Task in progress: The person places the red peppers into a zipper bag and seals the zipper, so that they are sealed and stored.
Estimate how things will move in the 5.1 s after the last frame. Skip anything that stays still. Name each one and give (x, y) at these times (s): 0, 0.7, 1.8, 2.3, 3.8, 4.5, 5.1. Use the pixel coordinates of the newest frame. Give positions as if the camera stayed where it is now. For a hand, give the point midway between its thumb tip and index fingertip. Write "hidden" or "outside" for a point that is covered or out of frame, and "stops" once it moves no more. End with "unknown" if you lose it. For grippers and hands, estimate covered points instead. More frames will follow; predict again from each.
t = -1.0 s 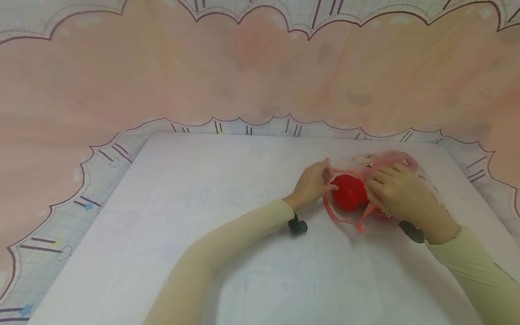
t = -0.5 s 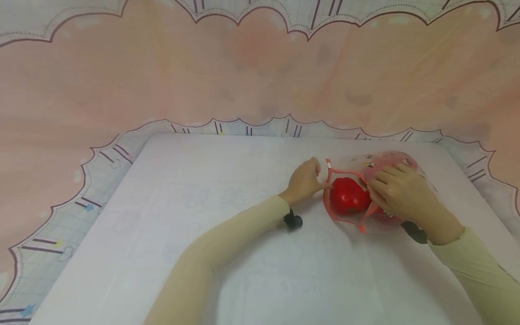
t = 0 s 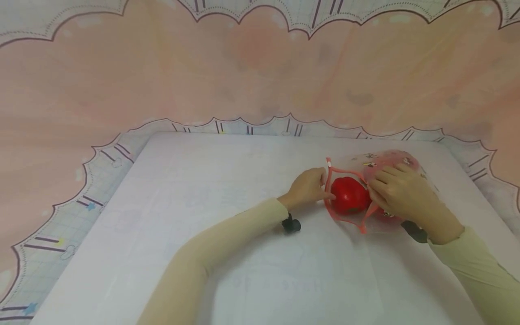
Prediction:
clear printed zipper bag with red seal: (379, 188) (379, 188) (379, 187) (380, 187) (364, 168) (362, 164) (363, 156)
red bell pepper: (349, 195) (351, 194) (350, 195) (349, 197) (357, 171) (360, 167) (363, 153)
left hand: (324, 191) (336, 190) (320, 167) (324, 166) (313, 133) (311, 129) (305, 131)
right hand: (367, 186) (366, 188) (365, 187) (364, 194) (397, 174) (383, 174) (414, 170)

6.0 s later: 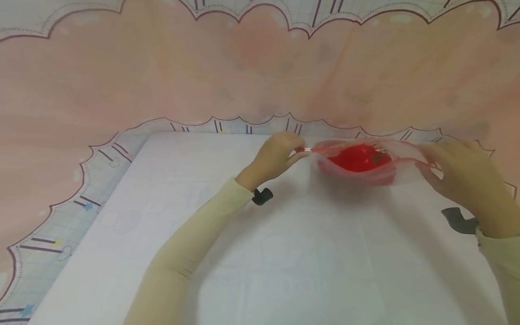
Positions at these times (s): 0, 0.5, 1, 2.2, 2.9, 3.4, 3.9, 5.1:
clear printed zipper bag with red seal: (361, 162) (355, 167) (349, 171) (360, 173) (362, 174) (358, 173) (357, 173) (349, 173)
red bell pepper: (360, 160) (357, 176) (348, 184) (368, 183) (369, 184) (364, 183) (364, 183) (338, 179)
left hand: (301, 154) (300, 163) (302, 168) (299, 170) (298, 171) (293, 171) (301, 174) (285, 173)
right hand: (411, 156) (386, 165) (343, 176) (308, 174) (311, 179) (316, 180) (311, 180) (327, 191)

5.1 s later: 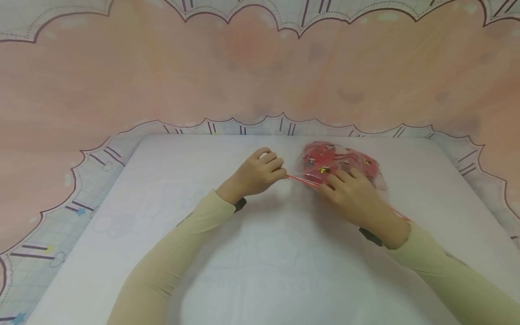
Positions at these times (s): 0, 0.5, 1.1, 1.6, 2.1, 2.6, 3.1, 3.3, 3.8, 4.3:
clear printed zipper bag with red seal: (341, 172) (333, 170) (322, 167) (316, 166) (314, 167) (308, 168) (286, 166) (283, 164) (279, 159) (280, 159)
red bell pepper: (330, 178) (321, 177) (309, 173) (302, 170) (300, 171) (292, 172) (267, 163) (264, 160) (262, 156) (262, 156)
left hand: (278, 173) (266, 166) (251, 156) (242, 152) (250, 162) (257, 168) (235, 152) (233, 147) (232, 144) (240, 123)
right hand: (320, 190) (325, 196) (330, 196) (336, 207) (332, 206) (313, 209) (323, 192) (320, 189) (311, 181) (325, 150)

